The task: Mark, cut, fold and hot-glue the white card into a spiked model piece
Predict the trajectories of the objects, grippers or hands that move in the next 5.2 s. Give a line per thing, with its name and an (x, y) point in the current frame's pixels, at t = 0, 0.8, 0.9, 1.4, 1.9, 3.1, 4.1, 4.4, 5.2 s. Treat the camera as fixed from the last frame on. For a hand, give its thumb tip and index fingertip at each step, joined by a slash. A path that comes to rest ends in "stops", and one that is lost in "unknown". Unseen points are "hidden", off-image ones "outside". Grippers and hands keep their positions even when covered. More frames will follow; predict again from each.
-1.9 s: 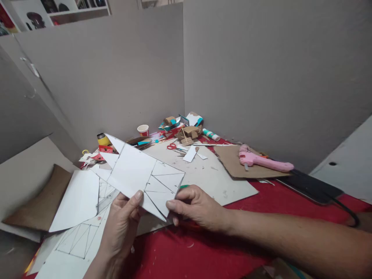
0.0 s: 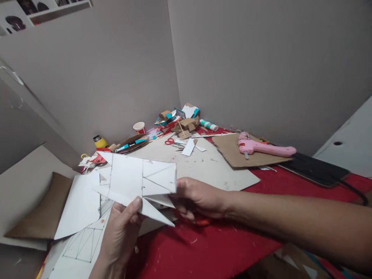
white spiked card with drawn lines: (135, 181) (78, 184) (74, 185) (103, 178) (111, 177) (115, 179) (118, 178) (118, 178) (115, 179)
large scissors with orange and green handles: (195, 215) (179, 199) (181, 195) (189, 202) (190, 204) (187, 206) stops
left hand: (141, 196)/(138, 192) (95, 193)/(93, 184) (93, 194)/(91, 183) (113, 191)/(116, 183) (119, 190)/(123, 186) (124, 190)/(128, 181) (125, 189)/(128, 178) (125, 190)/(128, 178) (125, 192)/(128, 181)
right hand: (166, 195)/(176, 203) (186, 205)/(187, 203) (182, 203)/(191, 200) (195, 221)/(191, 218) (192, 221)/(196, 220) (185, 221)/(201, 218) (187, 222)/(202, 219) (187, 221)/(204, 218) (185, 225)/(199, 223)

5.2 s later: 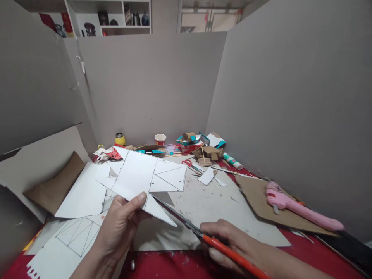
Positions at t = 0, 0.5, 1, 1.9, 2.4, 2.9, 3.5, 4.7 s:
white spiked card with drawn lines: (141, 177) (137, 174) (167, 193) (171, 198) (140, 176) (114, 170) (114, 170) (125, 167)
large scissors with orange and green handles: (205, 237) (192, 237) hidden hidden (195, 240) (189, 235) (199, 218) (211, 243)
left hand: (150, 193)/(151, 184) (143, 191)/(144, 180) (169, 212)/(172, 211) (171, 210)/(175, 205) (147, 191)/(143, 192) (123, 181)/(120, 173) (117, 181)/(113, 171) (135, 190)/(123, 188)
right hand: (202, 256)/(216, 262) (196, 245)/(199, 243) (188, 236)/(177, 234) (187, 235)/(194, 248) (189, 232)/(194, 234) (208, 249)/(203, 243) (197, 223)/(210, 227) (216, 266)/(228, 265)

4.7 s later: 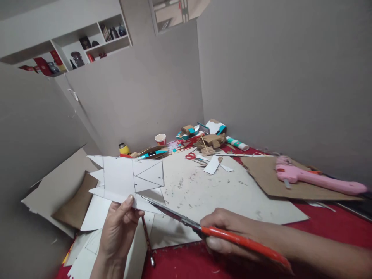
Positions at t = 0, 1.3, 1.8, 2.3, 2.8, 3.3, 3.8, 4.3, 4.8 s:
white spiked card with drawn lines: (124, 178) (134, 182) (135, 181) (130, 181) (137, 183) (139, 183) stops
left hand: (135, 197)/(127, 197) (145, 197)/(138, 194) (144, 198)/(139, 194) (137, 196)/(132, 183) (140, 198)/(136, 182) (141, 198)/(139, 183) (142, 198)/(140, 183) (144, 199)/(141, 184) (145, 199)/(142, 188)
right hand: (209, 249)/(229, 249) (204, 224)/(214, 266) (208, 225)/(220, 271) (209, 232)/(219, 272) (205, 249)/(221, 261) (201, 256)/(220, 252) (201, 254)/(223, 253) (204, 246)/(214, 247) (200, 244)/(214, 245)

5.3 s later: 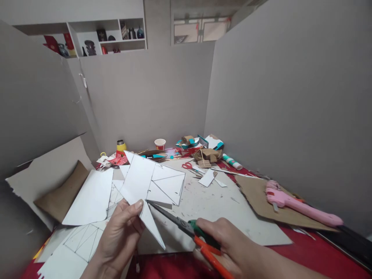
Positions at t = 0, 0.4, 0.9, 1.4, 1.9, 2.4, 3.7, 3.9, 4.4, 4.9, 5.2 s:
white spiked card with drawn lines: (144, 182) (147, 185) (144, 186) (136, 181) (167, 197) (167, 195) (152, 191) (163, 199) (166, 187) (167, 185) (154, 182)
large scissors with orange and green handles: (198, 236) (197, 236) (198, 237) (189, 240) (224, 250) (224, 250) (224, 250) (224, 250) (224, 250) (224, 250) (211, 249)
white triangular card offcut: hidden hidden hidden hidden hidden (183, 226) (174, 263) stops
left hand: (146, 200)/(141, 190) (144, 208)/(136, 203) (139, 209)/(130, 203) (136, 203)/(126, 198) (171, 216)/(167, 203) (174, 209)/(170, 210) (152, 199)/(147, 191) (161, 208)/(154, 202) (169, 211)/(165, 217) (176, 216)/(172, 224) (172, 211)/(164, 212)
right hand: (195, 250)/(208, 251) (194, 251)/(206, 246) (193, 248)/(206, 243) (197, 248)/(202, 248) (202, 229)/(194, 239) (193, 222)/(196, 247) (205, 198)/(198, 219) (203, 211)/(202, 231) (197, 223)/(197, 238) (196, 223)/(194, 237) (192, 234)/(192, 239)

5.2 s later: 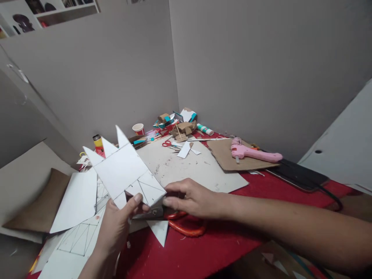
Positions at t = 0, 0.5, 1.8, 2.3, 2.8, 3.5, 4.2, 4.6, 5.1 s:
white spiked card with drawn lines: (124, 172) (91, 173) (74, 183) (85, 181) (86, 183) (88, 183) (87, 185) stops
large scissors with orange and green handles: (173, 216) (169, 216) (155, 215) (156, 218) (156, 220) stops
left hand: (145, 194)/(140, 196) (117, 187)/(114, 190) (105, 189)/(109, 190) (112, 189)/(119, 194) (115, 189)/(121, 196) (116, 189)/(123, 197) (116, 191)/(122, 198) (116, 190)/(122, 198) (107, 190)/(116, 192)
right hand: (163, 207)/(168, 210) (195, 217)/(184, 214) (163, 234)/(171, 227) (163, 231)/(168, 230) (163, 232)/(168, 230) (164, 230)/(172, 229) (165, 230)/(177, 228) (165, 234)/(177, 229) (164, 233)/(176, 232)

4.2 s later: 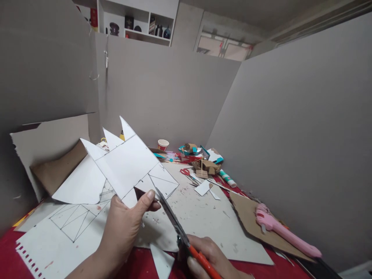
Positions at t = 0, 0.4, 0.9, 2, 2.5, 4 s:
white spiked card with drawn lines: (129, 167) (129, 167) (127, 168) (137, 177) (137, 176) (141, 179)
left hand: (156, 188)/(156, 199) (156, 188)/(156, 198) (147, 182)/(147, 189) (156, 192)/(155, 205) (150, 185)/(149, 190) (154, 188)/(151, 196)

